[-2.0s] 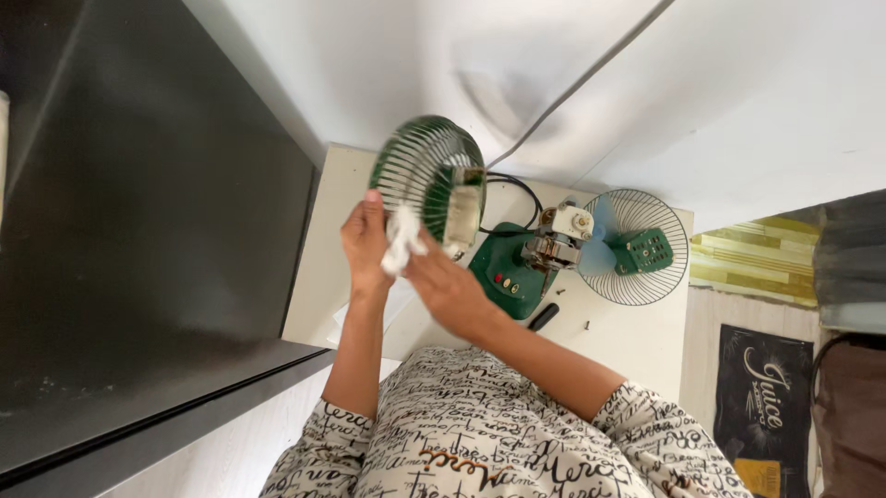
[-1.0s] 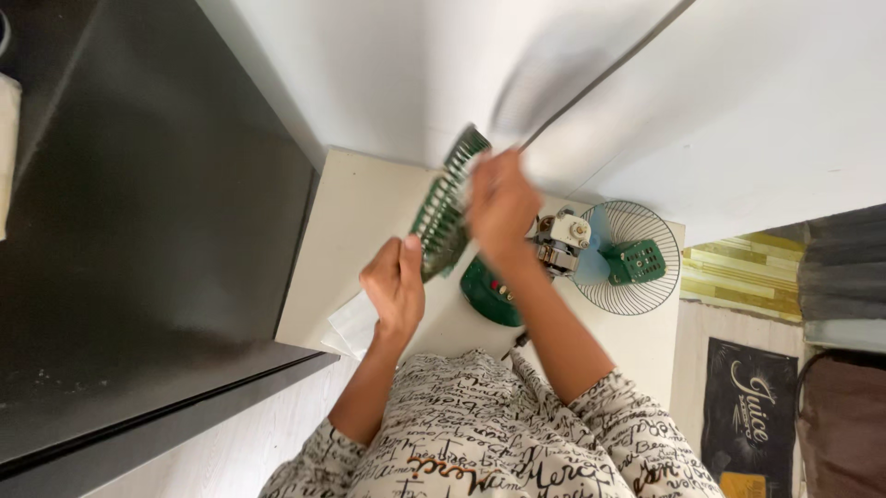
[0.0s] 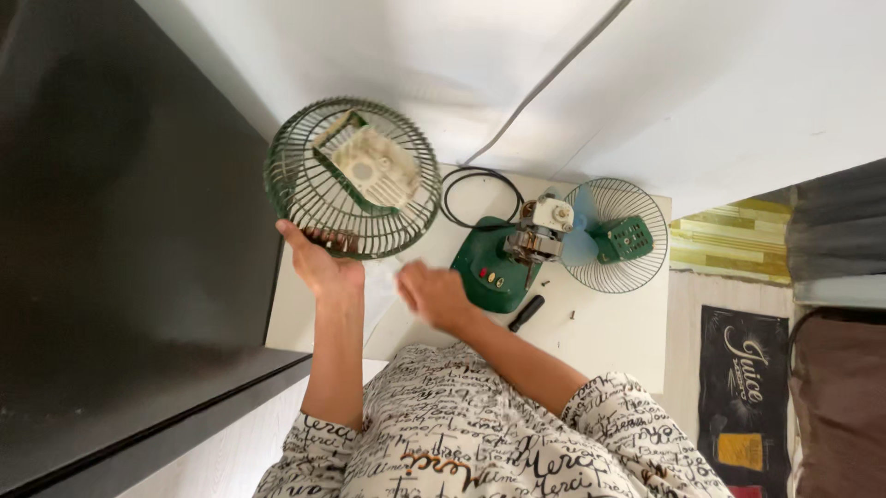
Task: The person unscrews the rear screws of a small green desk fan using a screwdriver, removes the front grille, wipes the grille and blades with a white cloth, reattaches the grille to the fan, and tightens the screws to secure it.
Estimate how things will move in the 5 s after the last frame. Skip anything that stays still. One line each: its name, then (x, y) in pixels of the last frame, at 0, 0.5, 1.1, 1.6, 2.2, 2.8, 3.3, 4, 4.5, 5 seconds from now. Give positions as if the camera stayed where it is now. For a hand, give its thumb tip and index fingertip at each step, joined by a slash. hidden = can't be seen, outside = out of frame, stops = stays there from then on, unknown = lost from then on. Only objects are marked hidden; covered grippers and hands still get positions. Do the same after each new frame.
green fan grille: (353, 177) (338, 204) (457, 357) (492, 354) (497, 320) (506, 295) (504, 318) (504, 317) (513, 314) (515, 309)
crumpled white cloth: (392, 274) (444, 299) stops
left hand: (279, 226)/(303, 208) (400, 253)/(390, 248) (390, 393)/(394, 365) (426, 330)/(451, 295) (429, 298)/(449, 264) (441, 283)/(454, 253) (439, 288)/(454, 261) (437, 293)/(451, 263) (444, 316)/(462, 266) (471, 251)/(486, 208)
right hand: (399, 285)/(406, 279) (421, 297)/(428, 256) (510, 364)/(522, 326) (540, 374)/(553, 349) (552, 331)/(560, 304) (570, 318)/(568, 279) (555, 329)/(564, 302) (559, 328)/(566, 294) (574, 317)/(580, 290) (578, 302)/(592, 291)

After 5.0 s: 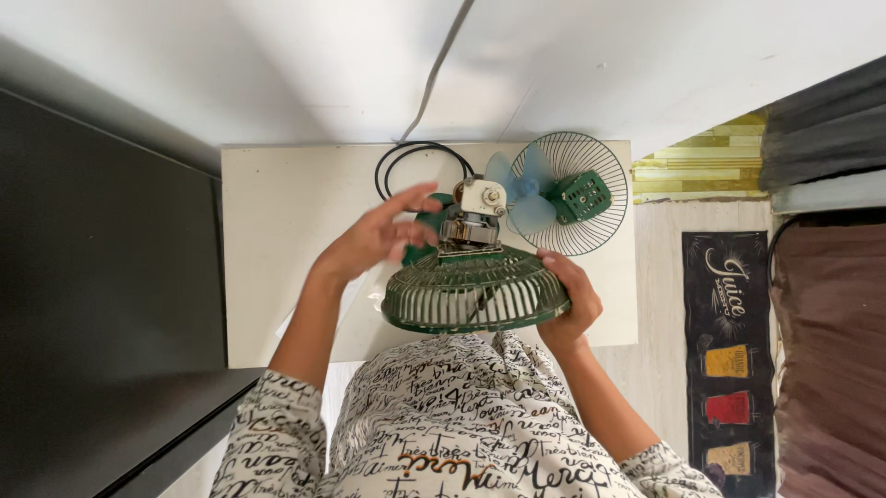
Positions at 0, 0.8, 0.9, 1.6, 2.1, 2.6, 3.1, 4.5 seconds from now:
green fan grille: (475, 289) (511, 304) (517, 308) (533, 340) (535, 347) (545, 361) (560, 392) (522, 304)
green fan base with motor: (461, 225) (464, 242) (468, 242) (471, 257) (473, 258) (472, 257) (469, 256) (460, 244)
left hand: (415, 240)/(432, 185) (492, 214)/(484, 195) (498, 217)/(487, 196) (519, 234)/(506, 217) (519, 242)/(507, 221) (521, 246)/(508, 225) (519, 246)/(506, 227) (508, 225)/(502, 212)
right hand: (538, 272)/(551, 260) (518, 287)/(553, 273) (484, 318)/(515, 296) (529, 328)/(550, 301) (503, 340)/(542, 305) (556, 360)/(571, 329) (600, 402)/(601, 363) (465, 296)/(522, 268)

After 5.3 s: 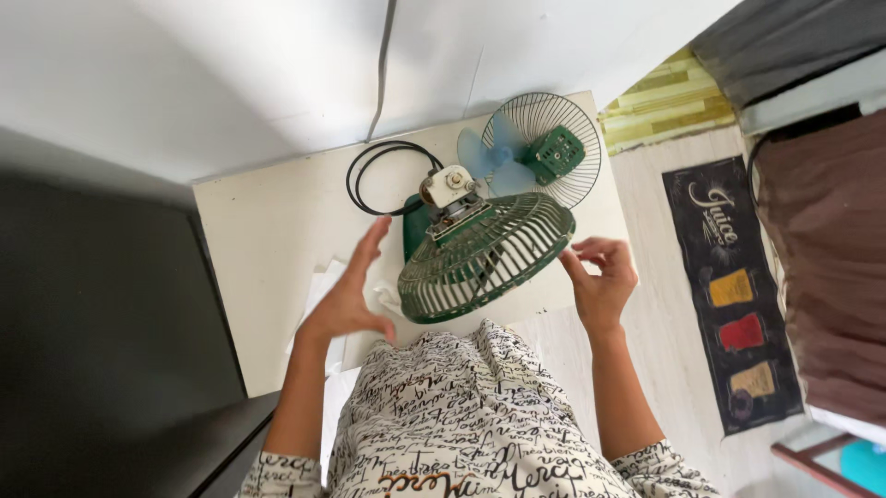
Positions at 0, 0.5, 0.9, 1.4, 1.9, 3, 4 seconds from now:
green fan grille: (485, 257) (479, 247) (464, 187) (443, 145) (417, 181) (415, 185) (419, 192)
green fan base with motor: (440, 217) (443, 216) (448, 234) (451, 244) (443, 287) stops
small metal screw: hidden hidden hidden hidden hidden (525, 249) (444, 198)
left hand: (397, 341)/(380, 223) (452, 270)/(416, 195) (465, 234)/(444, 206) (467, 208)/(447, 172) (451, 244)/(451, 247) (432, 251)/(427, 249) (439, 251)/(421, 217)
right hand: (563, 254)/(587, 250) (515, 193)/(527, 182) (505, 165)/(514, 154) (496, 148)/(508, 136) (456, 188)/(468, 183) (515, 245)/(521, 242) (443, 193)/(444, 184)

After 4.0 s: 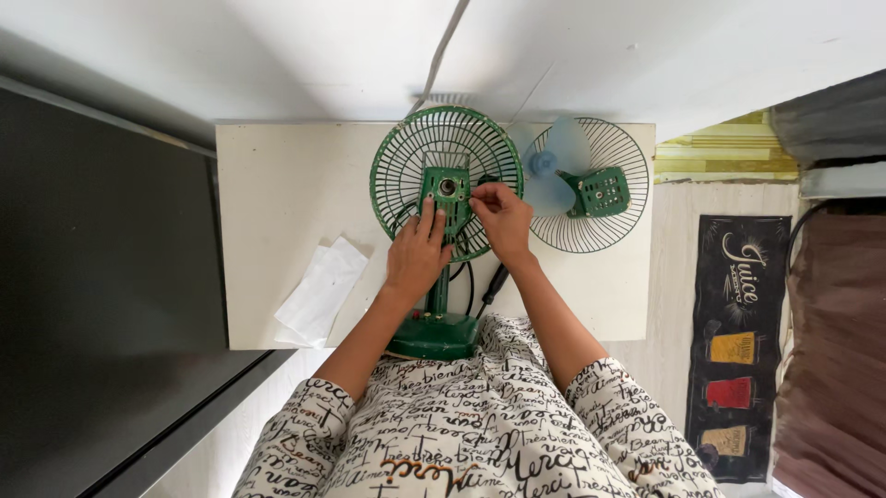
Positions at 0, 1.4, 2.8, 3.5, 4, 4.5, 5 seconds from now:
small metal screw: hidden hidden (515, 249) (453, 190) hidden hidden hidden
left hand: (451, 248)/(441, 209) (430, 215)/(431, 185) (387, 200)/(361, 163) (441, 249)/(453, 221) (448, 247)/(459, 221) (445, 247)/(458, 221) (440, 243)/(455, 217)
right hand: (469, 193)/(473, 184) (487, 209)/(488, 200) (522, 262)/(507, 240) (463, 199)/(462, 185) (444, 202)/(440, 192) (498, 244)/(497, 238) (512, 294)/(502, 280)

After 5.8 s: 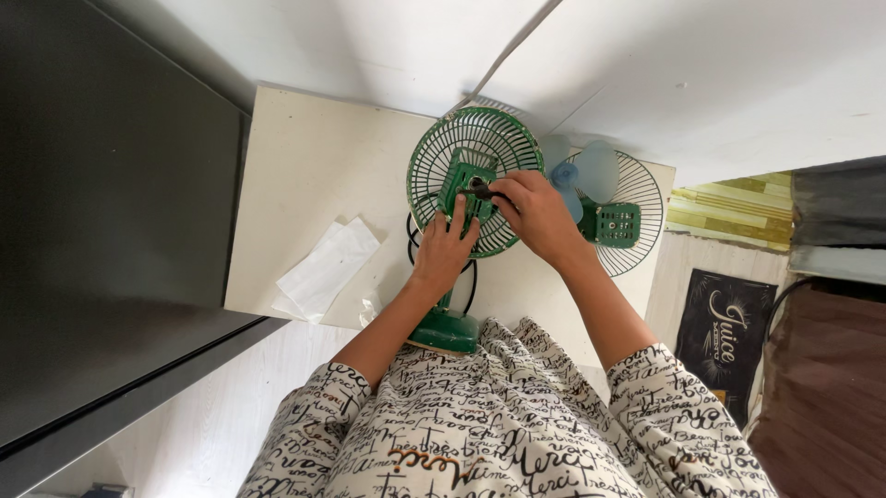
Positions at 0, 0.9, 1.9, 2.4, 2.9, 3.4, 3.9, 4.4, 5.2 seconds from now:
green fan grille: (475, 183) (472, 181) (467, 180) (465, 181) (465, 181) (474, 187) (482, 197) (480, 198) (453, 190)
black-handled screwdriver: (483, 191) (483, 173) (482, 181) (473, 187) (462, 183) (483, 201) (485, 197) (487, 206) (518, 263)
left hand: (459, 242)/(475, 217) (481, 184)/(484, 125) (457, 204)/(457, 169) (442, 229)/(444, 200) (442, 229)/(446, 202) (391, 154)/(412, 160) (416, 169)/(457, 184) (435, 207)/(444, 181) (393, 209)/(415, 178)
right hand: (496, 202)/(495, 187) (477, 190)/(486, 157) (480, 189)/(485, 167) (499, 200)/(483, 194) (457, 179)/(483, 184) (496, 213)/(492, 199) (505, 218)/(492, 207) (489, 221)/(490, 208) (493, 263)/(496, 267)

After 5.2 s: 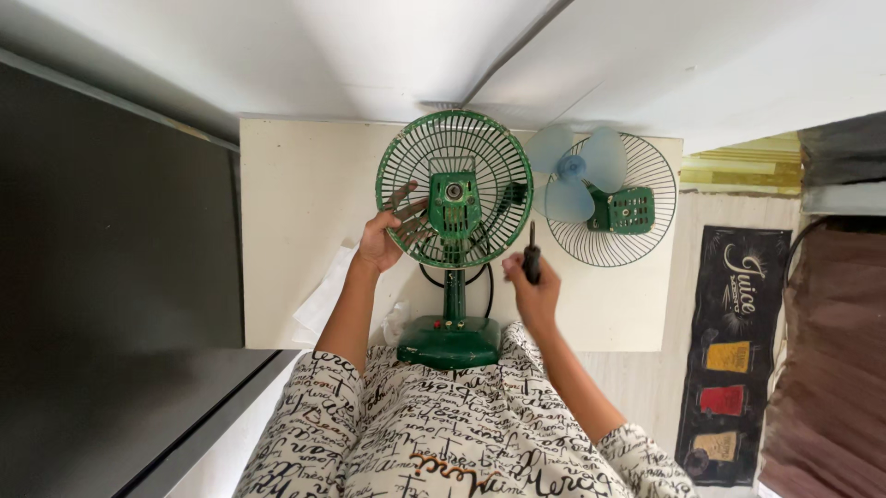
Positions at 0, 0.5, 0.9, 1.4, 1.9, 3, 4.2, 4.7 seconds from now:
black-handled screwdriver: (532, 257) (510, 168) (512, 164) (528, 210) (509, 209) (505, 193) (490, 194) (497, 188)
left hand: (396, 219)/(414, 182) (408, 220)/(425, 181) (412, 219)/(431, 181) (414, 215)/(429, 178) (414, 218)/(432, 180) (414, 217)/(432, 179) (443, 239)/(464, 224) (472, 259)/(477, 231)
right hand: (506, 260)/(509, 262) (477, 198)/(500, 188) (483, 199)/(503, 187) (534, 217)/(542, 205) (514, 219)/(519, 209) (497, 204)/(522, 186) (496, 209)/(491, 178) (486, 192)/(515, 183)

